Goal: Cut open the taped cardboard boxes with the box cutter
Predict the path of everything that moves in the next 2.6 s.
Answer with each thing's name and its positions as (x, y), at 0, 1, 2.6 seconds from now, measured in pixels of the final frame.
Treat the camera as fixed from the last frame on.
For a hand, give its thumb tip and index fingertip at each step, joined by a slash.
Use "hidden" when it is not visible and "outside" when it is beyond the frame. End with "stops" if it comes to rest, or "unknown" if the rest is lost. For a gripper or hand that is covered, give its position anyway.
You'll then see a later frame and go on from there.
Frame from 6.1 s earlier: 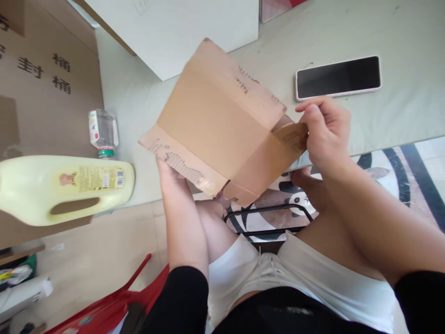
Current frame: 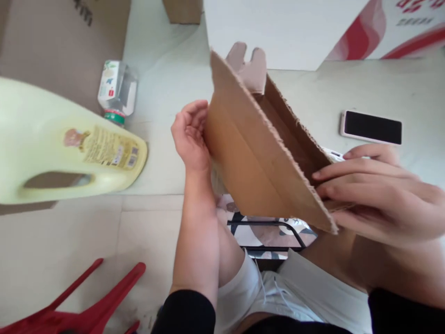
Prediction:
brown cardboard box with yellowish tape: (261, 148) outside (319, 140)
left hand: (165, 108)/(199, 105) (223, 113)/(255, 113) (260, 109)/(247, 97)
right hand: (317, 211)/(320, 202) (353, 193)/(380, 165) unknown

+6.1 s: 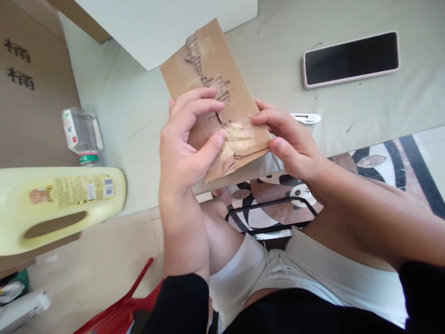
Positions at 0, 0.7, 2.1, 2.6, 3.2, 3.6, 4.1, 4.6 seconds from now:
white box cutter: (305, 118) (305, 118) (305, 118) (305, 118) (284, 117) (282, 114) (312, 66) (324, 138)
left hand: (233, 130)/(227, 110) (230, 133)/(228, 120) (204, 123)/(212, 127) (203, 132)/(215, 140) (203, 132)/(216, 138) (204, 133)/(218, 139) (211, 130)/(228, 137) (215, 130)/(233, 137)
right hand: (271, 148)/(248, 122) (272, 147)/(248, 123) (272, 147)/(248, 123) (270, 147)/(249, 124) (285, 123)/(283, 103) (288, 123)/(282, 114) (310, 91)/(312, 66) (306, 135)/(304, 132)

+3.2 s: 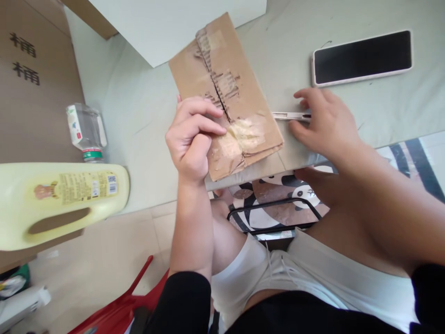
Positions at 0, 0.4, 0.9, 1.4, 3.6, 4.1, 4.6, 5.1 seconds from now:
brown cardboard box with yellowish tape: (226, 97) (226, 96) (232, 92) (230, 92) (221, 98) (195, 80) (198, 86) (209, 76)
white box cutter: (292, 116) (289, 112) (329, 60) (346, 135) hidden (286, 121) (278, 118) (278, 118)
left hand: (213, 128)/(225, 135) (214, 129)/(227, 136) (221, 127)/(238, 134) (226, 126)/(243, 134) (194, 125)/(238, 114) (130, 124)/(147, 128) (167, 109)/(164, 117) (130, 112)/(139, 103)
right hand: (293, 122)/(291, 101) (295, 122)/(290, 113) (326, 87)/(330, 60) (329, 131)/(322, 128) unknown

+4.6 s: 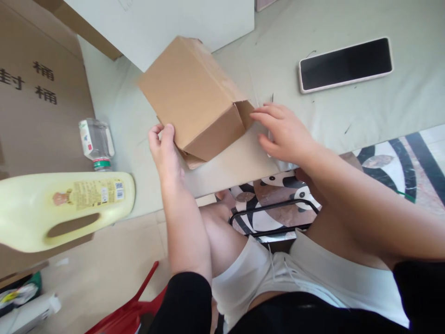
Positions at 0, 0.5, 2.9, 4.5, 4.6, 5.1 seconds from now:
brown cardboard box with yellowish tape: (195, 99) (202, 90) (193, 106) outside outside hidden
brown cardboard box with torn seam: (83, 28) (83, 28) (83, 28) (83, 28) (83, 28) (39, 106)
left hand: (167, 122)/(165, 128) (134, 127)/(142, 118) unknown
right hand: (262, 134)/(248, 116) (239, 136)/(228, 112) (259, 102)/(274, 90) outside (323, 11)/(320, 10) (73, 101)/(72, 102)

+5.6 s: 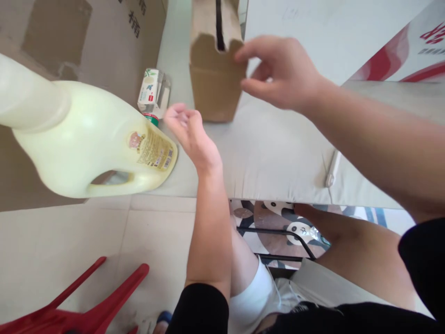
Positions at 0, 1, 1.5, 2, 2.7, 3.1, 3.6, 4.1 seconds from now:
brown cardboard box with torn seam: (216, 65) (283, 142) (292, 136) (283, 147) stops
left hand: (190, 113)/(186, 112) (299, 89)/(293, 117) (287, 123)/(275, 97) (267, 104)/(270, 126) (286, 117)/(292, 111) (287, 120)/(298, 112) (277, 118)/(298, 113) (274, 121)/(298, 113)
right hand: (248, 85)/(237, 65) (389, 182)/(395, 187) (393, 167)/(417, 136) (370, 164)/(397, 131) (377, 171)/(356, 155) (371, 172)/(355, 155) (376, 181)/(343, 159) (370, 179)/(357, 158)

